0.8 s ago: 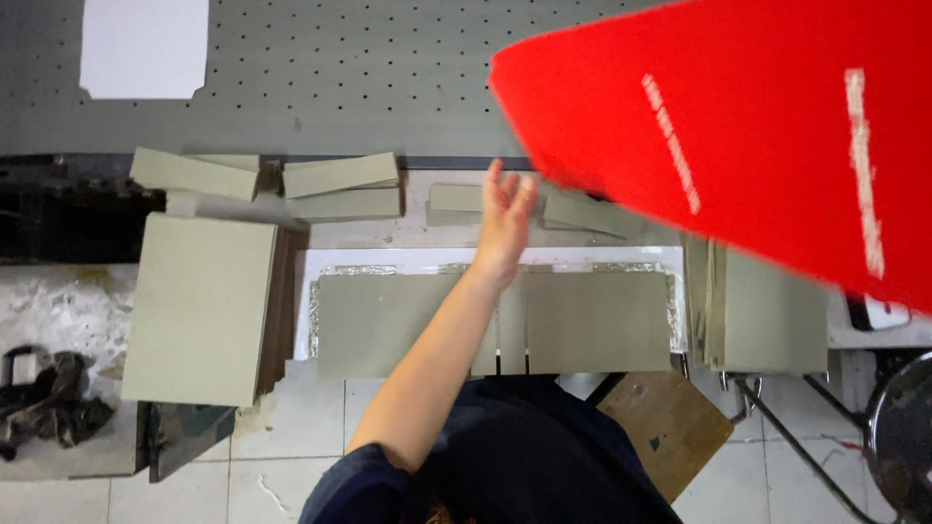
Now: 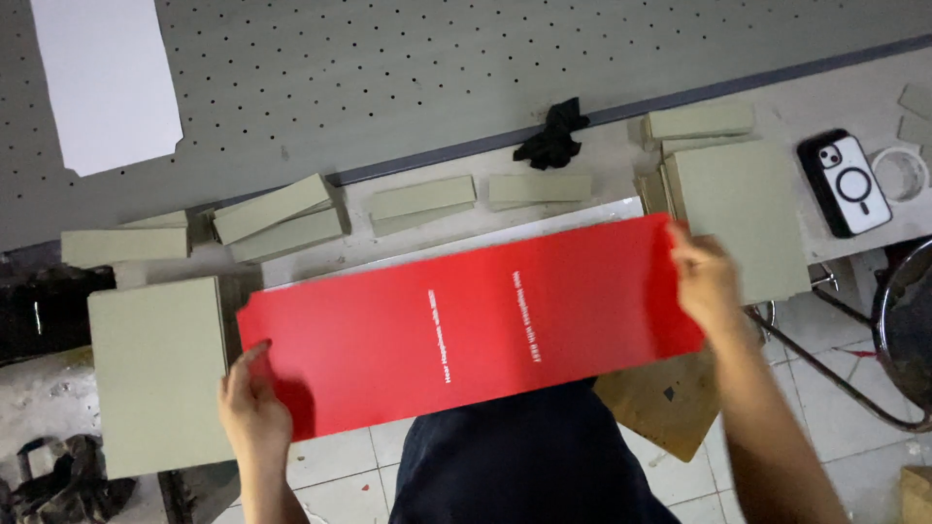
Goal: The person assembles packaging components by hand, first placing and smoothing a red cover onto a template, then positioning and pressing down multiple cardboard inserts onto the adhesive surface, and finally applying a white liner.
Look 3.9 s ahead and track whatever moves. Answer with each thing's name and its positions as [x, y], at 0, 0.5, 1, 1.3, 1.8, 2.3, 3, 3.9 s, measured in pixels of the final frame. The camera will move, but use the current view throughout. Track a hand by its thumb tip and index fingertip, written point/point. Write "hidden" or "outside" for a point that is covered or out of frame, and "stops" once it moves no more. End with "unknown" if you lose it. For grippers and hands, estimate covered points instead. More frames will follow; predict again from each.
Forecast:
left hand: [256, 391]/[266, 345] [282, 400]/[282, 347] [279, 384]/[283, 341] [281, 389]/[285, 342] [285, 394]/[292, 343] [278, 394]/[287, 343] [280, 398]/[288, 342] [300, 385]/[293, 341]
right hand: [684, 255]/[674, 222] [639, 260]/[628, 235] [637, 261]/[625, 233] [639, 262]/[626, 234] [646, 260]/[635, 237] [658, 257]/[640, 235] [659, 259]/[641, 236] [639, 254]/[640, 247]

